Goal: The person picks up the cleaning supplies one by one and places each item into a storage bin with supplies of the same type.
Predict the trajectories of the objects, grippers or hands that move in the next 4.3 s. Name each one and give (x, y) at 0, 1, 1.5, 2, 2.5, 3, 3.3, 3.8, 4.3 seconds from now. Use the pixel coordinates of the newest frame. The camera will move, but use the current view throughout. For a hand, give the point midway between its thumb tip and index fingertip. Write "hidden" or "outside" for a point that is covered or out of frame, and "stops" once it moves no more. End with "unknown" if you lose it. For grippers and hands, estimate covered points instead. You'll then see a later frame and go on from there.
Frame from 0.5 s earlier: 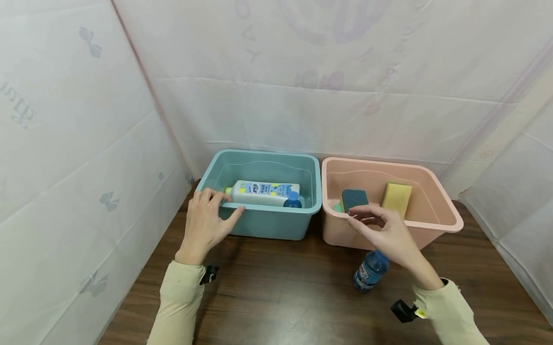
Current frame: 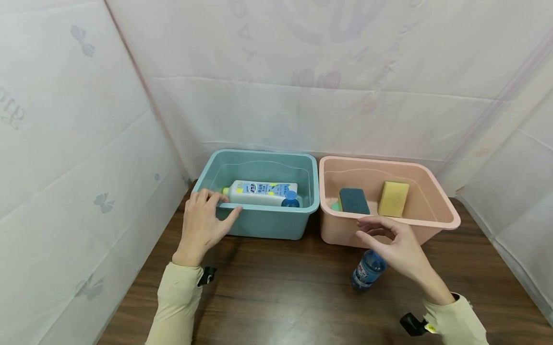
small blue-capped bottle with blue label: (368, 270) (369, 269) (369, 269) (370, 266) (371, 260) (373, 256) (376, 254) (374, 249) (377, 243)

